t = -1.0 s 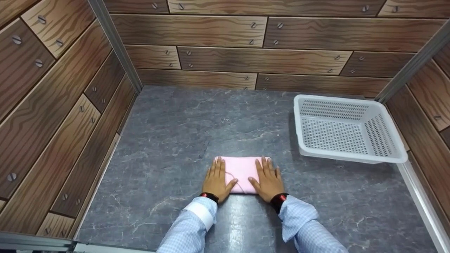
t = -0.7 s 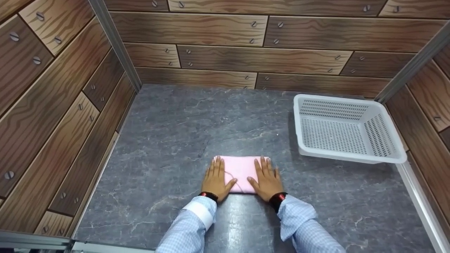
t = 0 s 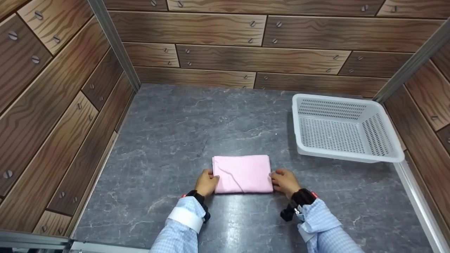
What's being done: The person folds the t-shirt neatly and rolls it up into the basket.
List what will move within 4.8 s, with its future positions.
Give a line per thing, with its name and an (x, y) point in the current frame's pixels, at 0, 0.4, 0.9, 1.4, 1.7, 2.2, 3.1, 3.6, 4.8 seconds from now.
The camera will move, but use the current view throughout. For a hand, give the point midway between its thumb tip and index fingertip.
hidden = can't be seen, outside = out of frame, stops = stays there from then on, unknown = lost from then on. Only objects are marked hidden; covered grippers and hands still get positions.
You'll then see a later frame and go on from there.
folded pink t-shirt: (243, 174) (243, 176) (245, 169) (264, 150) (283, 140) (309, 131) (324, 129) (327, 129) (327, 132)
left hand: (223, 177) (225, 181) (228, 170) (244, 152) (262, 142) (286, 134) (306, 129) (311, 126) (318, 135)
right hand: (278, 175) (271, 181) (274, 172) (294, 155) (314, 145) (339, 136) (352, 134) (353, 136) (354, 139)

